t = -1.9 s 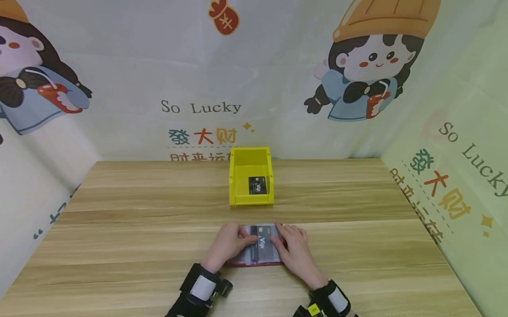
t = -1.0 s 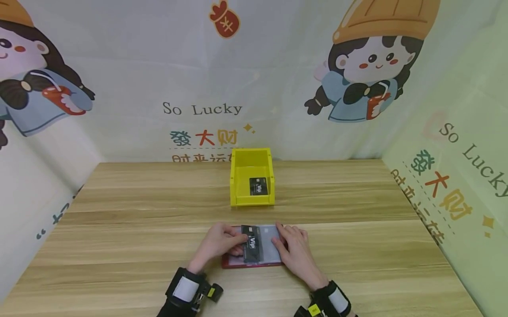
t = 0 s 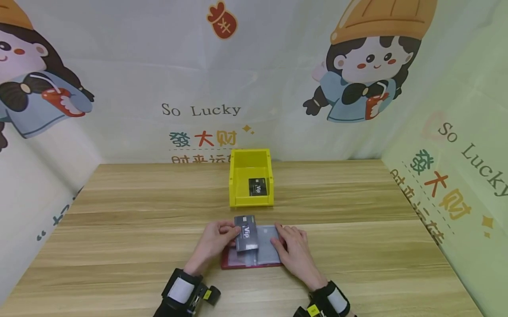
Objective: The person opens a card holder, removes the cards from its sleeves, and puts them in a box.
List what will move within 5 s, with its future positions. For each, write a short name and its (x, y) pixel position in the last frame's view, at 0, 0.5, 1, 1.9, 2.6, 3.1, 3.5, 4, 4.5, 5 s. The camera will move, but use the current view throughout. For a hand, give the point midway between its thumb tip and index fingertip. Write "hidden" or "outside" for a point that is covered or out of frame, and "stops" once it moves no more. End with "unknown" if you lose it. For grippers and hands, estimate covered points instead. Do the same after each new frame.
black VIP card: (246, 232) (250, 217) (252, 201) (254, 177) (257, 180) (259, 183) (260, 186) stops
left hand: (234, 223) (238, 208) (240, 193) (243, 168) (248, 173) (250, 173) (250, 177) (250, 183) (253, 179) (248, 214)

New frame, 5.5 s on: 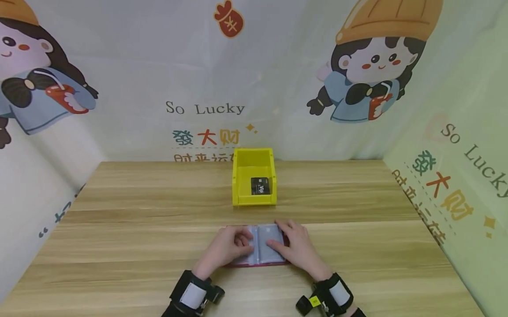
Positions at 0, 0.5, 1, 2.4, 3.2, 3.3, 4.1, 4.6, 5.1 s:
left hand: (247, 239) (246, 242) (245, 232) (235, 227) (235, 233) (235, 233) (245, 231) (248, 235) (249, 237)
right hand: (264, 226) (265, 225) (267, 233) (249, 245) (253, 241) (259, 235) (265, 230) stops

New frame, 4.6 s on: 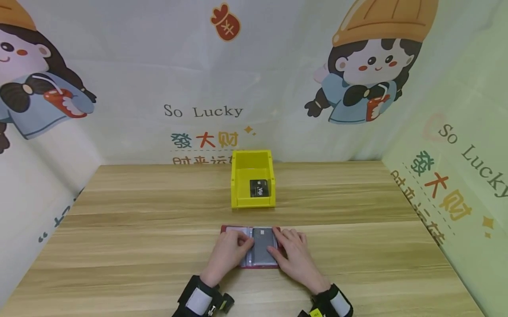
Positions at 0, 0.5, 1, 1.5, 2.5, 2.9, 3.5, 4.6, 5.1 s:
black chip card: (264, 245) (263, 246) (263, 246) (263, 246) (262, 246) (259, 246) (254, 246) (240, 239) (243, 222)
left hand: (247, 237) (248, 239) (248, 240) (247, 240) (248, 241) (246, 240) (241, 242) (231, 232) (230, 213)

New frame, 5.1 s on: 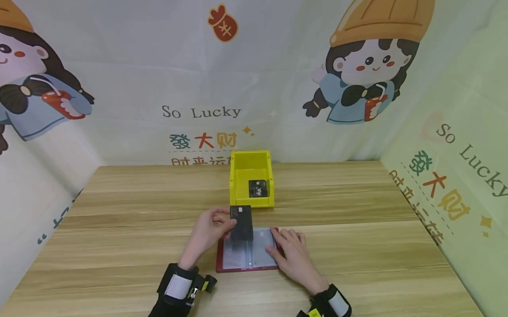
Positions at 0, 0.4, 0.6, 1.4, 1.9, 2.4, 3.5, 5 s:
black chip card: (241, 223) (246, 211) (247, 204) (252, 182) (258, 183) (259, 185) stops
left hand: (229, 213) (233, 202) (235, 195) (239, 175) (246, 178) (250, 185) (252, 192) (244, 245)

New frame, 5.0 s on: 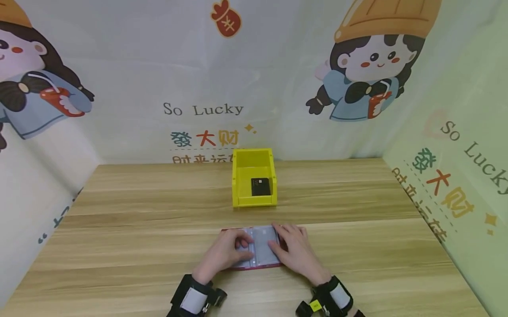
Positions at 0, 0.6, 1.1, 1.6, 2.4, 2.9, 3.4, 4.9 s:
left hand: (247, 243) (247, 242) (245, 237) (243, 222) (232, 227) (228, 227) (227, 228) (247, 235)
right hand: (264, 227) (258, 227) (260, 235) (254, 240) (246, 248) (243, 250) (245, 248) (262, 233)

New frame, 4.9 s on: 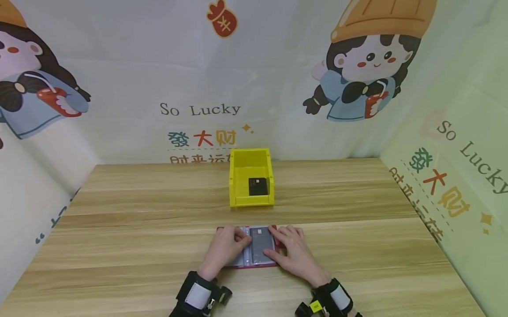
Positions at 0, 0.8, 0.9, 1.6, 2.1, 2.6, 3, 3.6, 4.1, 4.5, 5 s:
black chip card: (262, 245) (262, 245) (262, 245) (262, 245) (262, 244) (261, 245) (255, 244) (252, 244) (249, 245) (243, 244) (241, 240)
left hand: (244, 234) (246, 236) (245, 236) (246, 235) (245, 237) (244, 238) (239, 237) (240, 238) (238, 236) (234, 234) (230, 229)

